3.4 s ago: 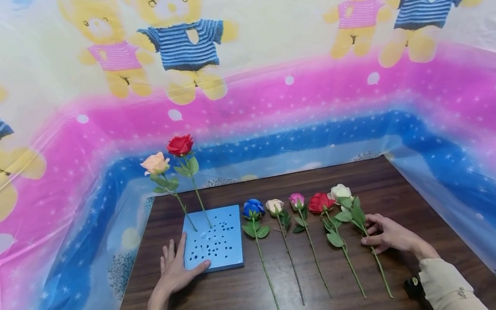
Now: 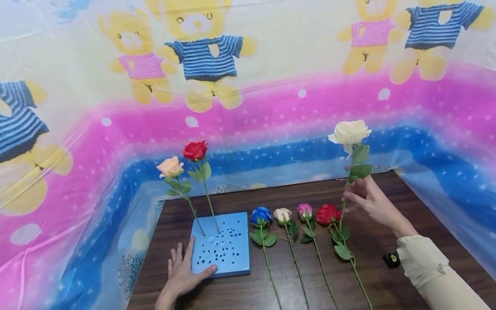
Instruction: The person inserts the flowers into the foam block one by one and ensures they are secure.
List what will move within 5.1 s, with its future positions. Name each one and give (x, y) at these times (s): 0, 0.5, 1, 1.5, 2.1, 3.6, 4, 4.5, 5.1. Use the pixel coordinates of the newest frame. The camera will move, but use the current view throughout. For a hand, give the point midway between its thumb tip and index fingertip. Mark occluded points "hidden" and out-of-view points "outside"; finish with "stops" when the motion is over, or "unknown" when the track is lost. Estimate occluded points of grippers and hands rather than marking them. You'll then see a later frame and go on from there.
large white rose: (352, 166) (323, 159) (293, 156) (271, 161) (244, 167) (232, 174) (229, 177) stops
right hand: (336, 178) (309, 171) (282, 168) (264, 172) (239, 180) (228, 193) (227, 194) (226, 202) (224, 200)

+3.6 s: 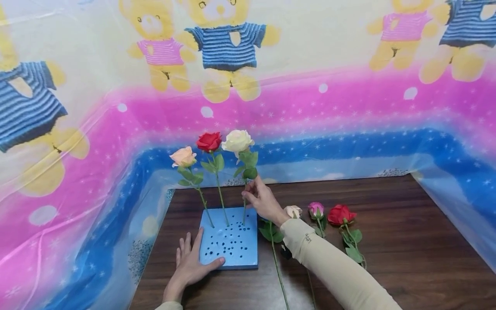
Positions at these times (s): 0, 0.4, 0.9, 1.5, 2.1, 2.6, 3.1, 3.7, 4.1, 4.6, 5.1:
right hand: (239, 187) (238, 188) (237, 197) (235, 194) (235, 192) (244, 186) (260, 186) (288, 180) (305, 178) (327, 178) (346, 182)

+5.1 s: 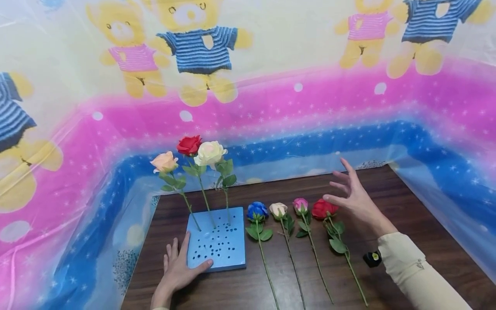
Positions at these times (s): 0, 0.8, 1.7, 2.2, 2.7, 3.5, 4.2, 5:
right hand: (325, 176) (343, 189) (340, 215) (339, 223) (334, 228) (329, 235) (331, 238) (333, 234)

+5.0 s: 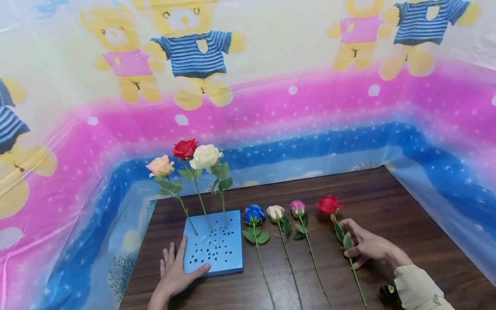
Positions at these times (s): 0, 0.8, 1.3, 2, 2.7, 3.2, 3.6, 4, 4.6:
large red rose: (344, 236) (343, 226) (341, 217) (336, 193) (332, 180) (324, 174) (315, 169) (306, 169) (282, 169)
right hand: (330, 235) (331, 223) (330, 214) (326, 194) (321, 183) (315, 177) (306, 172) (298, 172) (275, 174)

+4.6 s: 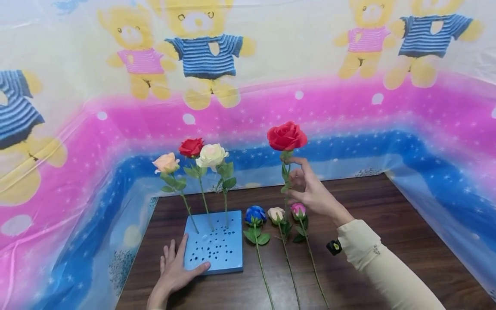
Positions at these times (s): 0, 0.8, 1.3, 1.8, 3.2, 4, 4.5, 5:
large red rose: (286, 171) (253, 176) (231, 180) (213, 185) (185, 197) (180, 205) (179, 207) (181, 211)
right hand: (279, 175) (248, 179) (227, 182) (209, 189) (184, 199) (181, 207) (181, 209) (182, 212)

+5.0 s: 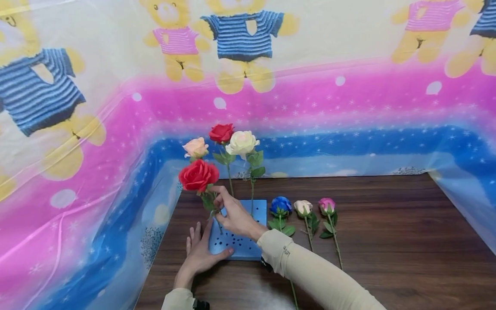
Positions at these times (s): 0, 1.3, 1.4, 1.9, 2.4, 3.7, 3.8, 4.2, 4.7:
large red rose: (208, 198) (202, 194) (199, 196) stops
right hand: (209, 199) (211, 206) (211, 206) (212, 203) (218, 199) (281, 180) (289, 177) (307, 176) (321, 180)

